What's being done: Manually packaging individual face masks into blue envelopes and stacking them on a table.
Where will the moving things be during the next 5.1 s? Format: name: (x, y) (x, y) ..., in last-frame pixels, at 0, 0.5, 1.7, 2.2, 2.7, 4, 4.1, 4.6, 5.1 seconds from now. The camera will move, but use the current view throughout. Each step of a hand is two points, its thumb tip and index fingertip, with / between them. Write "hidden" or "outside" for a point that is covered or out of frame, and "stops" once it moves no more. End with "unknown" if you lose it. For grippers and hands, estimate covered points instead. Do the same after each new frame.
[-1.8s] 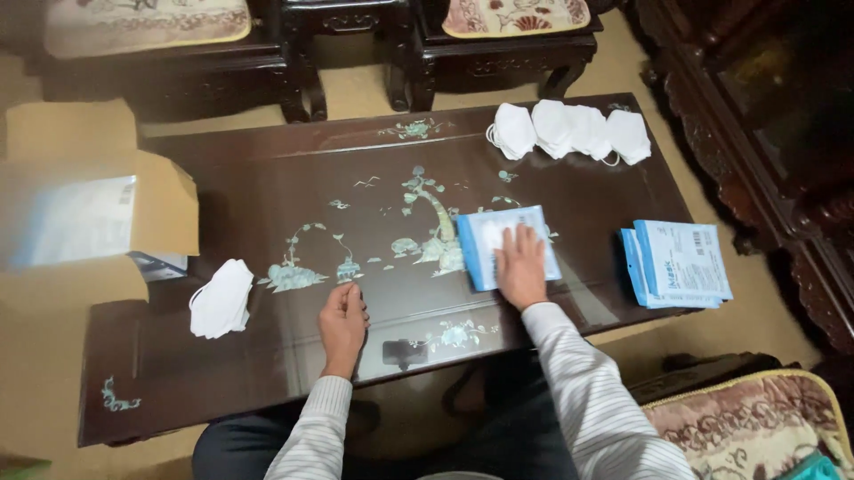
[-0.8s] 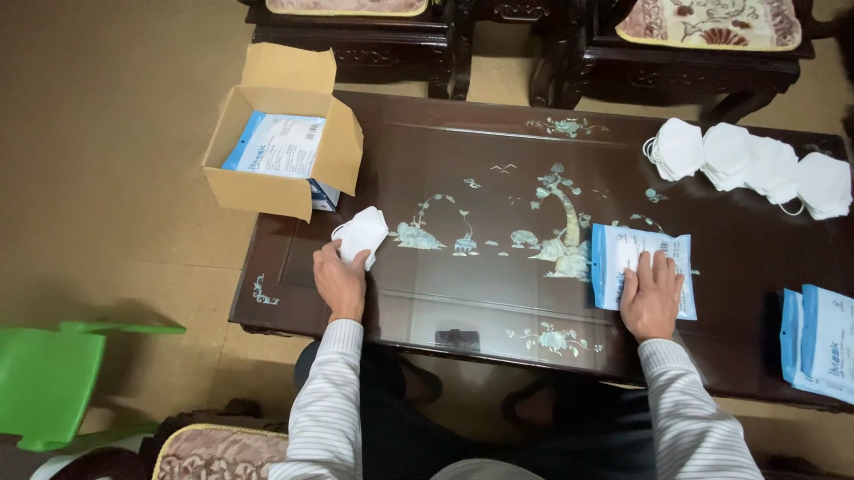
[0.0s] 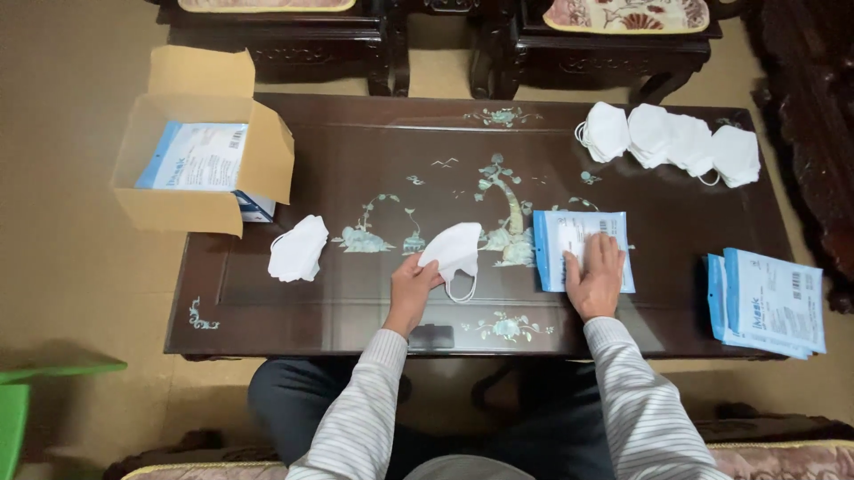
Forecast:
blue and white mask envelope: (583, 251) (583, 251) (583, 251) (583, 252) (534, 254) (474, 262) (474, 263) (474, 264) (489, 262)
white folded face mask: (451, 249) (454, 256) (445, 261) (447, 265) (458, 273) hidden hidden hidden hidden
left hand: (438, 260)/(437, 253) (438, 251)/(439, 257) (445, 255)/(443, 254) (446, 258)/(444, 257) (457, 263)/(456, 263) (468, 262)/(459, 262) (467, 262)/(457, 257) (463, 256)/(449, 256) (423, 260)/(415, 255)
right hand: (566, 252)/(591, 232) (461, 260)/(468, 272) (467, 258)/(474, 252) (540, 260)/(564, 243) (516, 266)/(521, 264) (473, 273)/(484, 240) (472, 273)/(482, 243) (469, 274)/(476, 245) (480, 272)/(493, 244)

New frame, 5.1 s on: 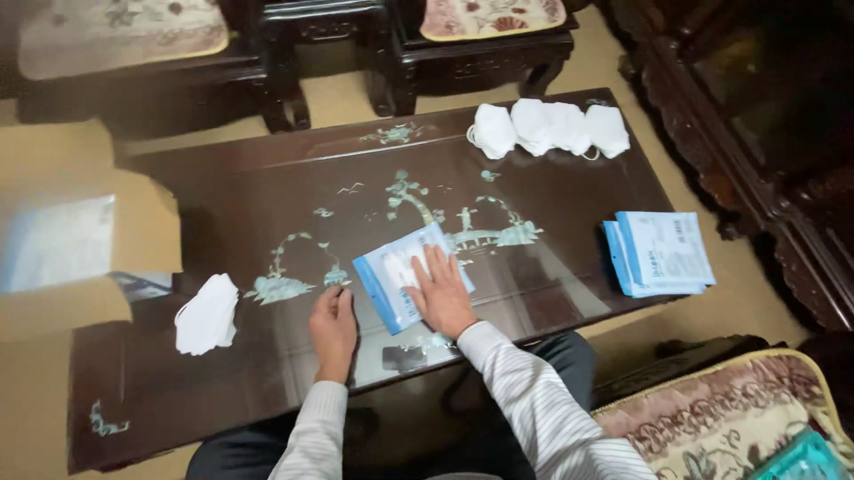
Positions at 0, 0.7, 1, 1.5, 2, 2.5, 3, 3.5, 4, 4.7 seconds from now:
blue and white mask envelope: (412, 277) (503, 243) stops
white folded face mask: (207, 315) (207, 315) (211, 311) (210, 310) (356, 282) (374, 282) (375, 273) (376, 267) (382, 294) (378, 292)
left hand: (345, 292)/(337, 289) (299, 298)/(293, 295) (214, 331)/(182, 334) (213, 331)/(181, 327) (344, 294)/(339, 290) (357, 290)/(358, 294) (371, 284)/(372, 288) (373, 287)/(377, 289) (371, 298)/(372, 289) (371, 284)/(367, 284)
right hand: (405, 289)/(413, 258) (498, 250)/(506, 232) (498, 250)/(505, 231) (499, 250)/(506, 228) (497, 249)/(508, 228) (467, 255)/(476, 240) (378, 279)/(379, 282) (382, 281)/(384, 286) (399, 279)/(392, 273) (399, 277)/(405, 266)

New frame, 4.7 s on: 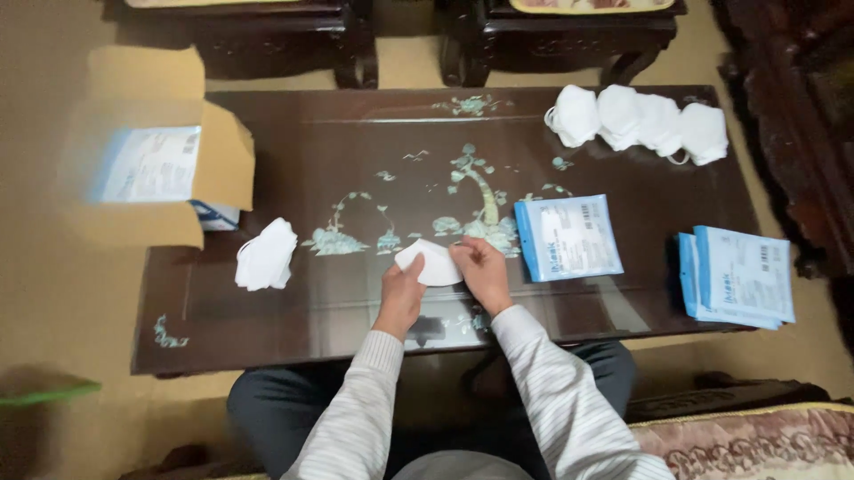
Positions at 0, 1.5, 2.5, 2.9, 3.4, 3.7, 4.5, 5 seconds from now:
blue and white mask envelope: (568, 237) (452, 261) (455, 261) (455, 262) (464, 259) (554, 242) (561, 242) (561, 242)
white folded face mask: (266, 255) (266, 255) (266, 255) (266, 255) (266, 255) (266, 255) (268, 251) (359, 245)
left hand: (427, 252)/(421, 253) (412, 239)/(407, 249) (448, 249)/(432, 253) (446, 250)/(424, 258) (406, 258)/(394, 251) (401, 262)/(402, 256) (277, 272)/(245, 267) (341, 260)/(332, 256)
right hand: (453, 251)/(460, 241) (452, 265)/(463, 235) (448, 271)/(453, 240) (446, 273)/(450, 241) (454, 266)/(463, 236) (547, 250)/(557, 225) stops

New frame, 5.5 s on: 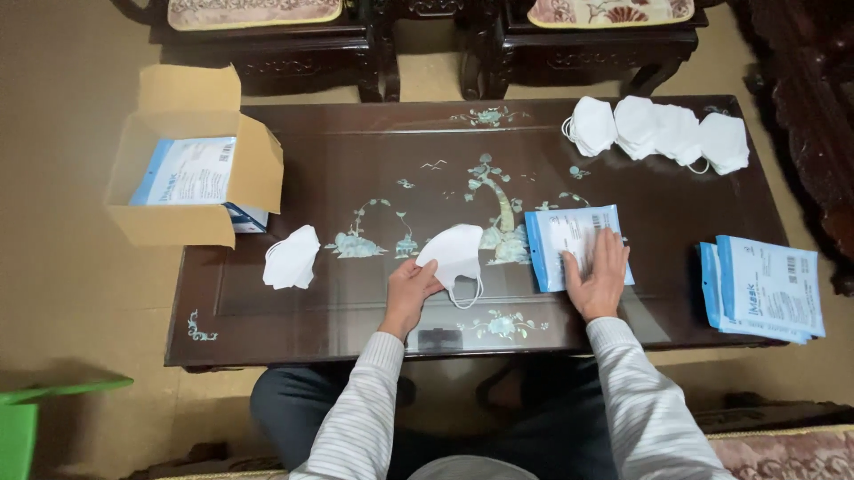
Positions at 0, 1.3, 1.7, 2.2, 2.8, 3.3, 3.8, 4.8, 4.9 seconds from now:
blue and white mask envelope: (578, 248) (578, 248) (578, 248) (578, 247) (524, 256) (480, 260) (468, 266) stops
white folded face mask: (451, 252) (452, 278) (443, 264) (445, 264) (468, 278) (440, 271) hidden hidden hidden
left hand: (436, 259)/(435, 263) (436, 271)/(439, 267) (439, 255)/(437, 255) (442, 257)/(440, 256) (464, 264)/(460, 265) (432, 260)/(428, 260) (428, 231)/(447, 248) (470, 249)/(447, 254) (471, 252)/(450, 255)
right hand: (564, 254)/(601, 229) (467, 259)/(461, 254) (460, 259)/(465, 254) (532, 254)/(556, 236) (508, 264)/(511, 264) (455, 274)/(458, 278) (472, 266)/(484, 236) (467, 269)/(476, 237) (466, 270)/(474, 238)

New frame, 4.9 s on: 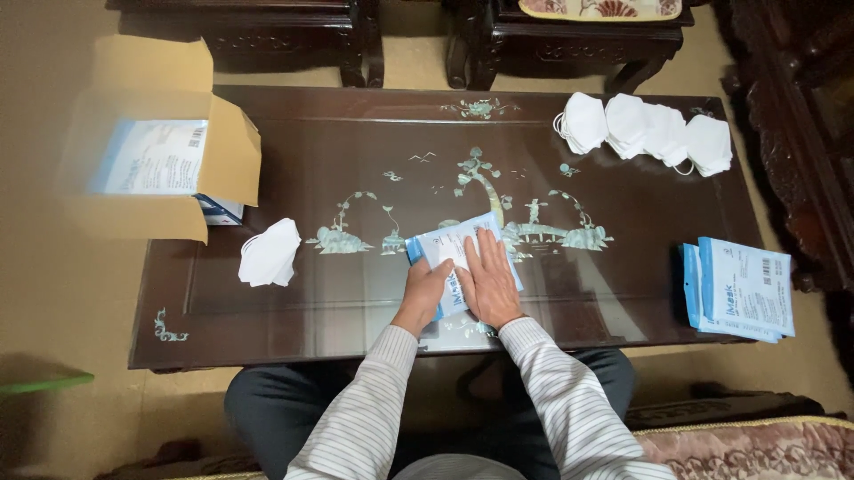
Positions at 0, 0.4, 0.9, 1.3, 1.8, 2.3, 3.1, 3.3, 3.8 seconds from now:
blue and white mask envelope: (463, 264) (465, 267) (539, 252) (558, 251) stops
white folded face mask: (268, 253) (268, 253) (268, 253) (268, 253) (271, 251) (272, 252) (351, 250) (413, 253) (431, 243)
left hand: (464, 253)/(441, 254) (438, 257)/(420, 256) (406, 266)/(405, 262) (394, 258)/(394, 255) (271, 272)/(243, 262) (271, 270)/(241, 263) (331, 264)/(327, 264) (394, 260)/(393, 258) (422, 261)/(426, 260)
right hand: (456, 270)/(466, 237) (452, 271)/(463, 239) (524, 253)/(539, 228) (548, 250)/(560, 227) (547, 248)/(558, 228) (547, 248)/(558, 227) (547, 251)/(579, 228) (518, 247)/(521, 235) (439, 253)/(444, 265)

